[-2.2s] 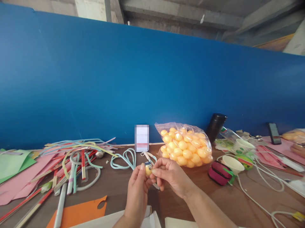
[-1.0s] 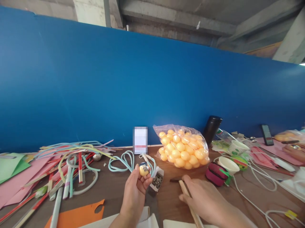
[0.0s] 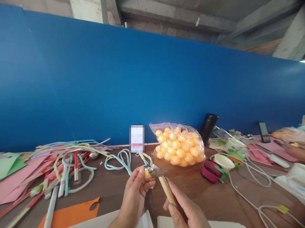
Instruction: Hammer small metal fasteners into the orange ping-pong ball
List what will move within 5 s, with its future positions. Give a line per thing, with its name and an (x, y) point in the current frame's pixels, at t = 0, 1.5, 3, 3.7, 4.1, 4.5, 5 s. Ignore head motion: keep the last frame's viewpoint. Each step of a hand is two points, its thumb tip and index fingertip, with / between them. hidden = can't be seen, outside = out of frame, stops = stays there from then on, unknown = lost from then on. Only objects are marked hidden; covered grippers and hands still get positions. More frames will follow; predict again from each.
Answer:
orange ping-pong ball studded with metal tacks: (148, 172) (141, 167) stops
small hammer with wooden handle: (168, 191) (157, 178) (154, 183) (154, 183) (155, 182) (155, 182) (159, 178)
left hand: (145, 168)/(148, 167) (137, 165)/(140, 166) stops
right hand: (173, 202)/(166, 179) (158, 186)/(154, 166) (156, 192)/(150, 173) (156, 190)/(149, 174) (156, 189)/(150, 174) (157, 188)/(151, 173) (160, 183)/(155, 169)

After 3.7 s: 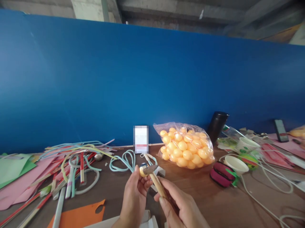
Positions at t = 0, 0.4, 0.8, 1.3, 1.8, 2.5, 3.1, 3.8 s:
small hammer with wooden handle: (160, 188) (160, 187) (161, 187) (165, 183) (162, 186) (163, 185) (161, 189) (161, 189)
right hand: (162, 197)/(154, 178) (162, 195)/(156, 178) (163, 194)/(156, 177) (166, 189)/(160, 173) (164, 194)/(157, 176) (165, 193)/(158, 175) (162, 196)/(156, 179) (162, 196)/(156, 179)

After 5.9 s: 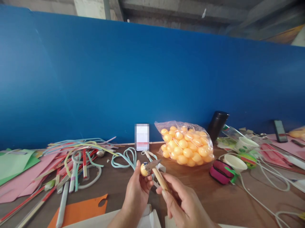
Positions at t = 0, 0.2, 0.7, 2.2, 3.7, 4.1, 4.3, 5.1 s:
left hand: (142, 163)/(146, 168) (142, 163)/(146, 167) (142, 163)/(146, 166) (141, 163)/(144, 163) stops

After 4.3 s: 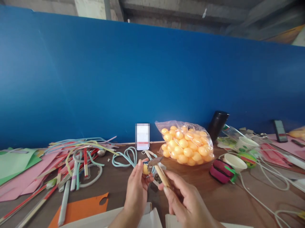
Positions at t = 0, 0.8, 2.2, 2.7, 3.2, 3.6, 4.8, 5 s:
orange ping-pong ball studded with metal tacks: (147, 168) (145, 167) (145, 168) (145, 168) (145, 168) (146, 168) (156, 169) (155, 169)
small hammer with wooden handle: (165, 181) (162, 183) hidden (162, 181) hidden hidden (185, 175) (183, 179)
left hand: (143, 162)/(147, 160) (141, 162)/(146, 160) (142, 162)/(148, 162) (142, 162)/(148, 162) (141, 162)/(148, 161) (142, 162)/(149, 161) (154, 167)/(156, 164) (153, 167)/(156, 165)
right hand: (165, 187)/(159, 172) (164, 191)/(158, 175) (166, 188)/(159, 172) (165, 188)/(159, 173) (165, 189)/(159, 174) (167, 187)/(162, 173) (181, 191)/(173, 178) (181, 193)/(173, 179)

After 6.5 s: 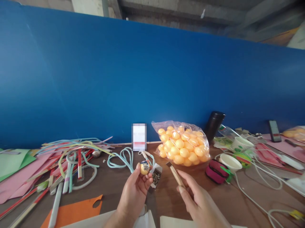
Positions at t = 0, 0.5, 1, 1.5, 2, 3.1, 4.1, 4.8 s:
small hammer with wooden handle: (180, 182) (187, 196) (186, 218) stops
small metal thumbtack: hidden hidden hidden hidden hidden (156, 162) (150, 166) (149, 167)
right hand: (182, 185)/(177, 172) (190, 201)/(183, 189) (176, 185)/(169, 183) (155, 175)/(154, 176) (155, 176)/(152, 174) (157, 161)/(156, 160) (152, 165)/(152, 165) (150, 167)/(150, 166)

